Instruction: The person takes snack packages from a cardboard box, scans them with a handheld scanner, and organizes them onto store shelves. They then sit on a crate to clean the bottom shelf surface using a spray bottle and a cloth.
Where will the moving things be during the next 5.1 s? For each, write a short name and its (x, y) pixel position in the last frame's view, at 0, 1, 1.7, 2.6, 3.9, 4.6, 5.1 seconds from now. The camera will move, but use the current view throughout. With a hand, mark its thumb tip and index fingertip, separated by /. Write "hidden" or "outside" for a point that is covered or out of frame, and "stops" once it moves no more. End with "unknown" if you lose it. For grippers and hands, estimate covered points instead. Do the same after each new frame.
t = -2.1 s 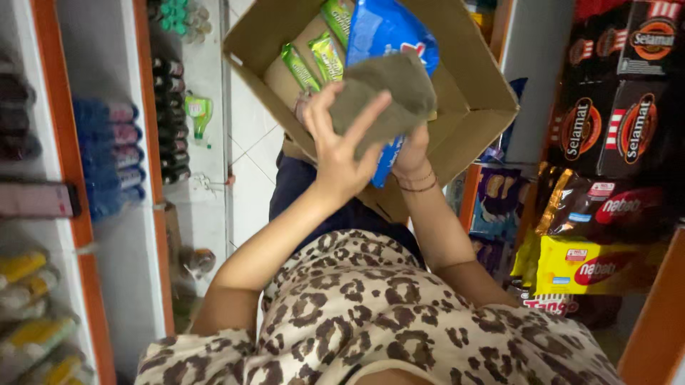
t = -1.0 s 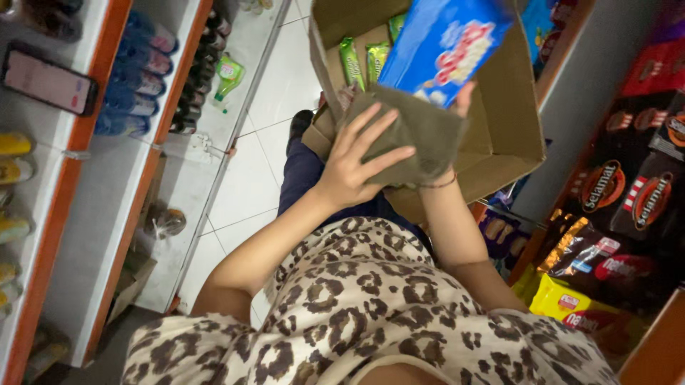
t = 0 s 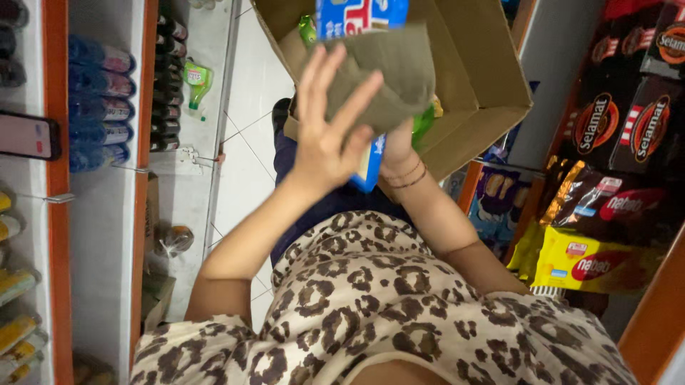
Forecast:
blue Tango wafer pack: (362, 27) (425, 127) (462, 156) (452, 116) outside outside (419, 75)
olive green cloth: (380, 77) (352, 49) (353, 27) stops
red checkered cloth: hidden (369, 82) (369, 102) (577, 62) outside outside outside
left hand: (375, 127)/(377, 84) (376, 23)/(366, 20) (349, 106)/(359, 104) (443, 130)/(473, 104) (408, 94)/(415, 46) (387, 45)/(402, 32) (385, 10)/(395, 3)
right hand: (396, 85)/(363, 61) (452, 129)/(425, 114) (493, 161)/(470, 136) (479, 124)/(465, 95) (455, 26)/(473, 0) (450, 10)/outside (445, 90)/(424, 71)

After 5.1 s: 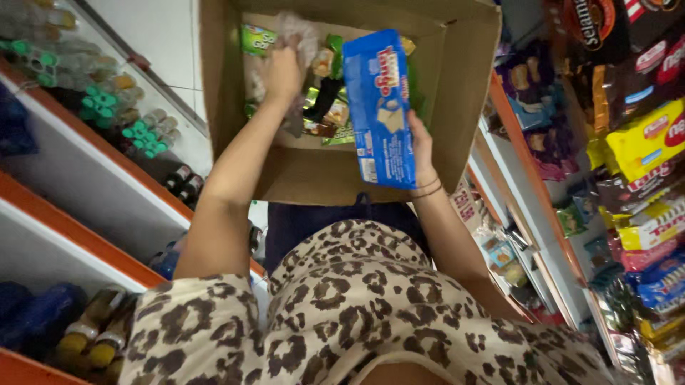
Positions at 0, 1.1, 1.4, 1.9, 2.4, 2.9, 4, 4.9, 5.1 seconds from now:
blue Tango wafer pack: (380, 109) (436, 128) (457, 159) (431, 175) (422, 188) (406, 239) (641, 308) (663, 286) (667, 284)
red checkered cloth: (289, 53) (264, 66) stops
black barcode scanner: (323, 98) (352, 92) (378, 161) (360, 237) (342, 228) (358, 164) (565, 302) (598, 299) (594, 289)
left hand: (297, 57)/(297, 40) (344, 133)/(346, 95) (368, 200)/(378, 162) (340, 268)/(352, 241) (321, 265)/(337, 233) (334, 207)/(363, 171) (559, 326)/(589, 293) (591, 316)/(611, 305) (588, 308)/(606, 296)
right hand: (412, 105)/(379, 97) (441, 144)/(433, 115) (444, 154)/(426, 158) (417, 167)/(405, 172) (426, 185)/(409, 165) (405, 254)/(414, 199) (593, 323)/(612, 305) (652, 313)/(658, 311) (657, 309)/(661, 307)

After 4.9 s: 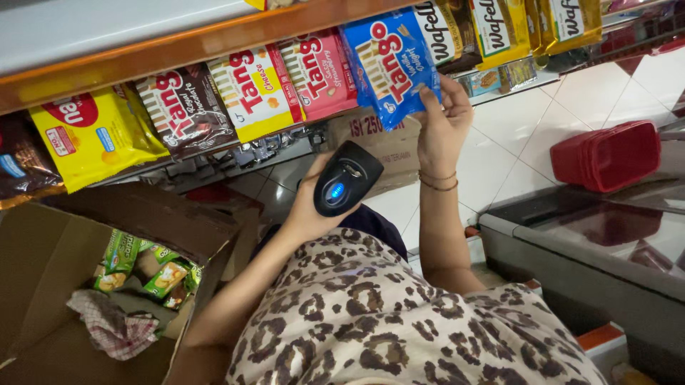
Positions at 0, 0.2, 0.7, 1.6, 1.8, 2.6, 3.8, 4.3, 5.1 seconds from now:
olive green cloth: (144, 307) (144, 307) (144, 307) (144, 307) (144, 307) (144, 307) (147, 304) (81, 319) (164, 289)
red checkered cloth: (115, 324) (115, 324) (115, 324) (115, 324) (115, 324) (115, 324) (115, 324) (68, 338) (128, 290)
black barcode scanner: (347, 179) (337, 175) (286, 190) (117, 316) (163, 291) (204, 282) (189, 299) stops
deep cardboard box: (112, 289) (112, 289) (112, 289) (89, 319) (114, 313) (122, 315) (119, 312) (98, 322) (99, 331)
left hand: (358, 203)/(352, 173) (350, 199)/(342, 172) (307, 208)/(295, 199) (128, 339)/(105, 327) (167, 315)/(151, 299) (207, 301)/(189, 281) (150, 322)/(155, 311) (72, 337)/(79, 326) outside
right hand: (426, 89)/(431, 77) (421, 83)/(424, 72) (421, 84)/(427, 68) (138, 283)/(115, 271) (164, 266)/(113, 253) (189, 280)/(137, 267) (188, 276)/(147, 257) (165, 289)/(132, 285) (123, 286)/(133, 266)

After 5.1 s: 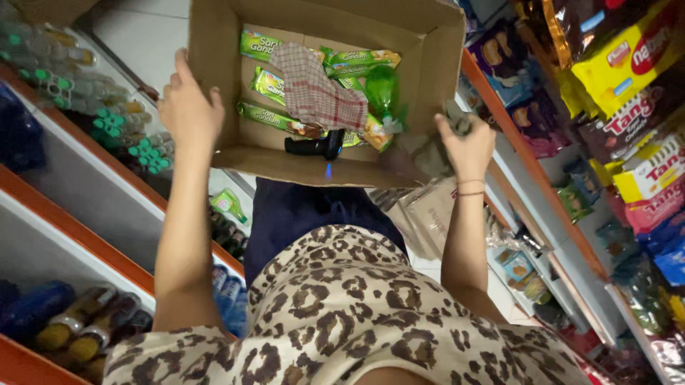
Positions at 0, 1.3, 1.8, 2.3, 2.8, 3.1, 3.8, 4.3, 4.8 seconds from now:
olive green cloth: (437, 150) (426, 93) (425, 119) (439, 105) (428, 110) (438, 28) (553, 264) (535, 363) (547, 371)
deep cardboard box: (326, 91) (325, 69) (327, 83) (318, 83) (315, 87) (292, 54) (323, 30) (323, 30) hidden
empty light brown cardboard box: hidden (527, 259) (527, 259) (527, 259) (527, 259) (527, 259) (527, 259) (524, 268) (522, 271)
left hand: (213, 92)/(178, 51) (172, 66)/(167, 73) (186, 62)/(185, 61) (182, 86)/(173, 85) (203, 72)/(196, 71) (189, 71)/(136, 29) (480, 187)/(493, 175) (528, 260)/(525, 241) (561, 280)/(539, 255)
right hand: (441, 117)/(458, 118) (435, 84)/(446, 63) (437, 112)/(447, 91) (454, 105)/(464, 82) (428, 121)/(442, 97) (426, 52)/(436, 28) (544, 255)/(546, 261) (508, 345)/(505, 348) (512, 348)/(509, 351)

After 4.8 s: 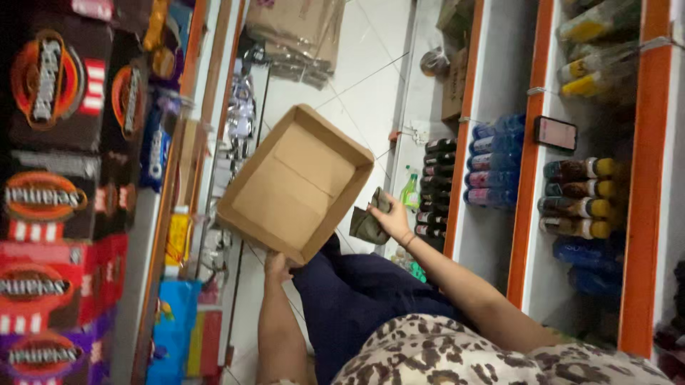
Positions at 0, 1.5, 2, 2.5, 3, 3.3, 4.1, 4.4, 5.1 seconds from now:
olive green cloth: (369, 220) (360, 98) (344, 48) (336, 55) (332, 125) (305, 169) (263, 249) (270, 280) outside
empty light brown cardboard box: (296, 184) (315, 6) outside outside (284, 148) stops
red Bintang crate: (323, 191) (323, 191) (299, 175) (300, 172) (316, 206) (316, 234) (289, 267) stops
left hand: (287, 230)/(280, 233) (306, 113)/(297, 109) (301, 174)/(283, 153) (288, 161)/(280, 145) (304, 203)/(297, 185) (306, 239)/(293, 222) (280, 263)/(277, 256) (280, 341)/(270, 340) outside
right hand: (369, 207)/(373, 197) (353, 71)/(349, 76) (340, 18)/(336, 23) (335, 29)/(338, 31) (338, 108)/(336, 111) (311, 152)/(309, 155) (258, 227)/(246, 234) (242, 258)/(247, 275) outside

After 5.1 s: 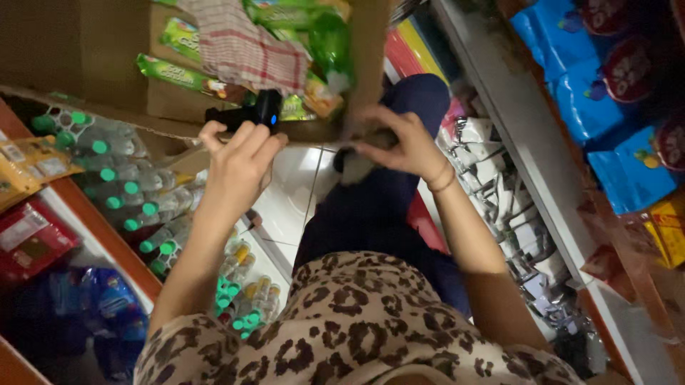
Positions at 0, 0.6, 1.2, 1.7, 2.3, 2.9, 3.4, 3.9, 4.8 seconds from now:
olive green cloth: (366, 155) (360, 207) (371, 212) (440, 182) (544, 88) (589, 20) (590, 14) (515, 91) (467, 167)
deep cardboard box: (214, 59) (237, 99) (240, 83) (248, 68) stops
green spray bottle: (330, 45) (339, 75) (326, 74) (384, 87) outside outside (498, 4) (484, 23) (410, 55)
stack of green Sari Gandum packs: hidden hidden hidden hidden outside outside outside outside (519, 61)
left hand: (267, 150)/(281, 137) (317, 105)/(354, 82) (318, 101)/(320, 85) (409, 48)/(378, 66) outside outside outside outside (423, 106)/(414, 46)
right hand: (359, 149)/(358, 115) (358, 201)/(356, 185) (364, 205)/(360, 181) (467, 149)/(451, 146) (625, 27)/(604, 16) outside outside (611, 15)/outside (490, 116)/(582, 79)

